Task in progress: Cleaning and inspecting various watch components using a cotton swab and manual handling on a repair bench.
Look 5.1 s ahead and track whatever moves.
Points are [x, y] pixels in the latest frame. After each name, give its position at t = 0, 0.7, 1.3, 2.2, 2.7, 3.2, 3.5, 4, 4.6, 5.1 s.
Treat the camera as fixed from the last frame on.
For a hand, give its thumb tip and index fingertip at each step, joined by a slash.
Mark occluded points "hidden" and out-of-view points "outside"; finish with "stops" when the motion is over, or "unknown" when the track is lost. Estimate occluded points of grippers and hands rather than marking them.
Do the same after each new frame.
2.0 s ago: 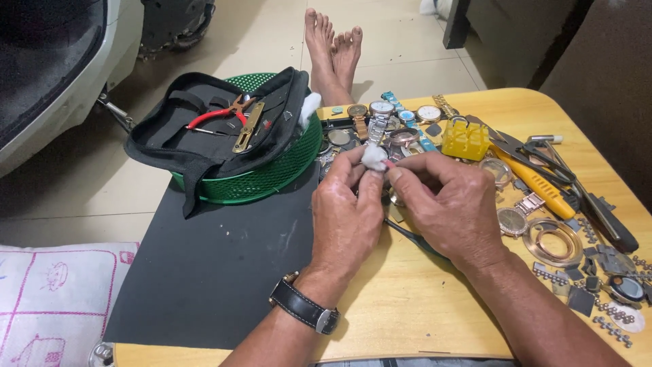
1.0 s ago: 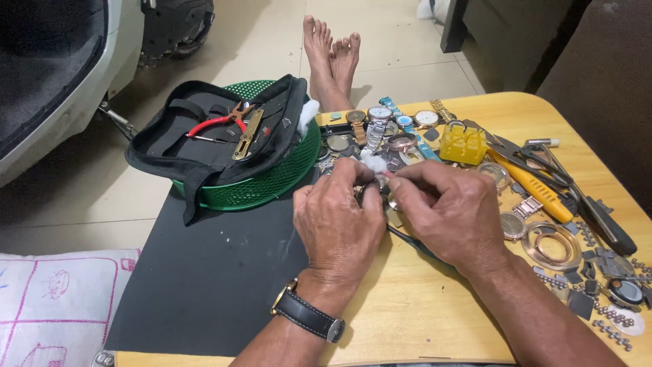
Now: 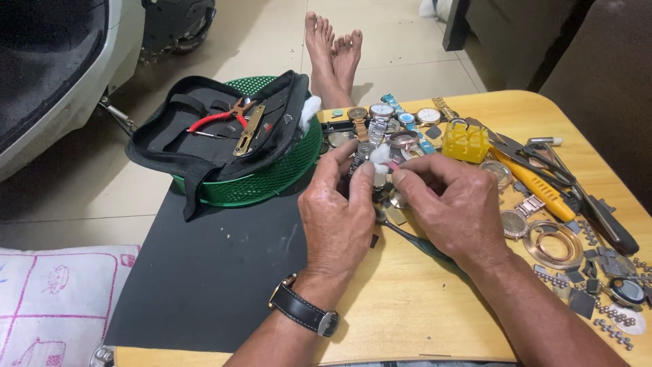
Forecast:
white cotton swab with pink handle: [381, 156] [372, 166] [394, 143] [405, 140] [404, 149] [399, 144] [403, 135] [385, 148] [376, 154] [372, 154]
small dark metal-link wristwatch: [362, 155] [356, 155] [368, 145] [385, 153] [388, 154] [377, 153] [370, 152] [371, 170] [379, 176] hidden
left hand: [368, 166]/[355, 139] [365, 187]/[340, 129] [367, 184]/[329, 124] [378, 195]/[371, 135] [382, 178]/[376, 142] [372, 174]/[367, 143] [365, 171]/[359, 142] [386, 177]/[371, 144] [369, 165]/[371, 149] [357, 161]/[367, 153]
right hand: [405, 175]/[402, 170] [395, 178]/[394, 174] [415, 159]/[415, 158] [418, 155]/[415, 156] [412, 162]/[410, 161] [417, 156]/[417, 156] [424, 149]/[423, 151] [405, 165]/[404, 163] [398, 173]/[397, 170] [408, 170]/[408, 166]

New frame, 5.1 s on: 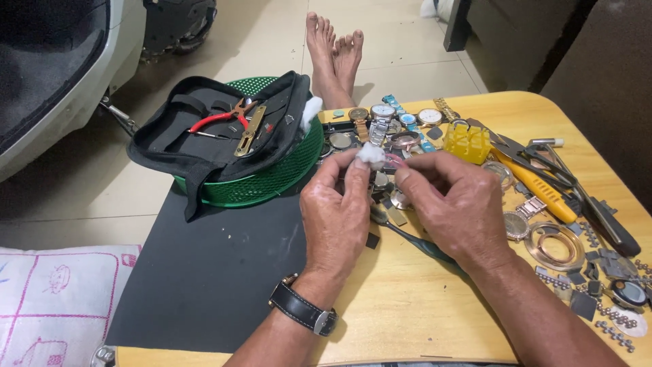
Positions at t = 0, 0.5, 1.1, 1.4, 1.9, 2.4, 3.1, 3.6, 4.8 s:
white cotton swab with pink handle: [372, 156] [372, 159] [369, 165] [369, 166] [371, 172] [374, 173] [374, 159] [368, 155] [375, 156]
left hand: [356, 163]/[366, 154] [359, 167]/[371, 153] [358, 164]/[363, 160] [357, 163]/[360, 161] [357, 166]/[360, 164] [359, 161]/[364, 158] [358, 166]/[364, 155] [349, 162]/[357, 154] [367, 173]/[366, 160]
right hand: [407, 171]/[408, 167] [399, 174]/[401, 169] [390, 180]/[390, 176] [390, 180]/[392, 173] [386, 180]/[385, 171] [389, 175]/[385, 171] [408, 165]/[408, 158] [405, 168]/[406, 162] [397, 174]/[396, 169]

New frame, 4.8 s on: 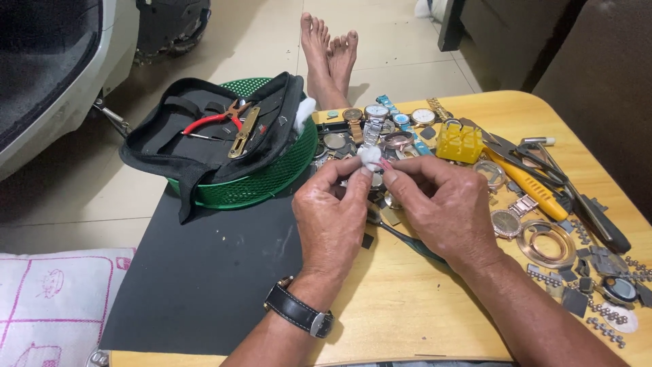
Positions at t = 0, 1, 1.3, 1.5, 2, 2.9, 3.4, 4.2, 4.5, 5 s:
white cotton swab with pink handle: [371, 157] [385, 147] [377, 152] [384, 145] [385, 143] [374, 153] [380, 146] [378, 149] [367, 160] [365, 162]
small dark metal-link wristwatch: [374, 177] [370, 161] [371, 170] [372, 162] [373, 160] [378, 169] [371, 162] [369, 164] [372, 182] [370, 183]
left hand: [363, 174]/[362, 161] [371, 188]/[344, 135] [370, 189]/[359, 139] [370, 188]/[359, 141] [375, 181]/[364, 148] [380, 182]/[375, 165] [370, 175]/[365, 157] [362, 178]/[354, 148] [352, 158]/[356, 154] [353, 162]/[361, 159]
right hand: [393, 175]/[392, 169] [407, 162]/[406, 158] [399, 166]/[398, 164] [406, 162]/[403, 159] [405, 162]/[403, 157] [396, 164]/[396, 164] [401, 163]/[403, 161] [400, 166]/[399, 162] [388, 174]/[385, 170] [388, 174]/[384, 170]

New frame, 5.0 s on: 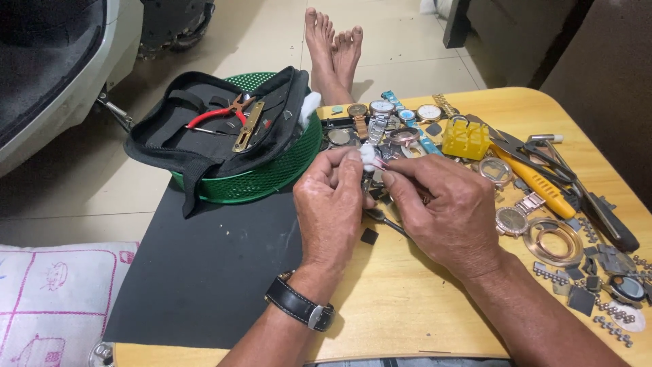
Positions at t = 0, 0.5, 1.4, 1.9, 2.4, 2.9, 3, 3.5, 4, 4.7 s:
white cotton swab with pink handle: [368, 157] [369, 152] [360, 164] [367, 155] [379, 155] [395, 156] [394, 158] [386, 164] [385, 166] [384, 152]
small dark metal-link wristwatch: [373, 178] [378, 176] [365, 144] [365, 169] [364, 146] [381, 156] [380, 160] [375, 154] [378, 153] [369, 153]
left hand: [355, 157]/[363, 154] [367, 170]/[349, 138] [356, 181]/[336, 127] [359, 185]/[332, 130] [361, 162]/[346, 135] [383, 171]/[369, 146] [392, 174]/[370, 143] [370, 163]/[366, 141] [377, 160]/[370, 138] [368, 162]/[359, 141]
right hand: [391, 169]/[386, 165] [392, 168]/[389, 161] [385, 176]/[381, 171] [392, 167]/[388, 161] [399, 168]/[398, 163] [403, 164]/[402, 162] [403, 165]/[401, 162] [396, 170]/[394, 170] [391, 175]/[390, 172] [403, 163]/[403, 161]

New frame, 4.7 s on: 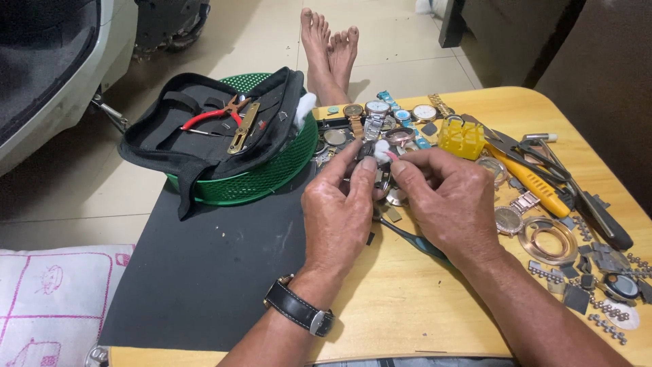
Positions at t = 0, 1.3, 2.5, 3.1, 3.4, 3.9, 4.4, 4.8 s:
white cotton swab with pink handle: [383, 152] [370, 169] [375, 153] [377, 149] [372, 154] [362, 163] [367, 157] [378, 146]
small dark metal-link wristwatch: [368, 153] [368, 152] [361, 160] [366, 164] [363, 169] [365, 175] [366, 176] [375, 170]
left hand: [367, 163]/[358, 141] [354, 156]/[352, 145] [372, 173]/[348, 135] [376, 168]/[363, 145] [374, 174]/[341, 127] [364, 181]/[322, 125] [368, 190]/[326, 123] [370, 196]/[343, 125]
right hand: [402, 164]/[402, 161] [389, 180]/[385, 178] [400, 167]/[396, 166] [397, 166]/[395, 164] [398, 167]/[396, 164] [387, 175]/[385, 172] [392, 169]/[389, 165] [404, 160]/[403, 156]

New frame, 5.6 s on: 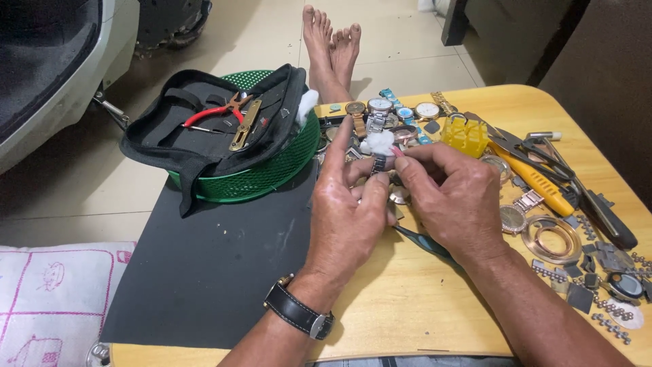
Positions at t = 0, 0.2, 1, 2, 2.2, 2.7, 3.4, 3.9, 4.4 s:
white cotton swab with pink handle: [379, 144] [369, 152] [378, 146] [400, 126] [391, 134] [364, 165] [364, 158] [372, 152] [393, 135]
small dark metal-link wristwatch: [379, 163] [375, 173] [377, 176] [397, 160] [370, 155] [378, 186] [379, 186] [377, 175] [378, 163]
left hand: [374, 177]/[340, 119] [368, 181]/[338, 124] [375, 199]/[360, 128] [391, 160]/[396, 146] [371, 168]/[352, 118] [370, 178]/[338, 122] [364, 176]/[362, 130] [370, 190]/[348, 125] [381, 178]/[375, 145]
right hand: [405, 162]/[406, 157] [394, 167]/[394, 164] [401, 167]/[399, 158] [420, 154]/[422, 150] [412, 157]/[414, 154] [388, 186]/[387, 176] [388, 179]/[387, 172] [397, 173]/[396, 165] [412, 159]/[414, 152]

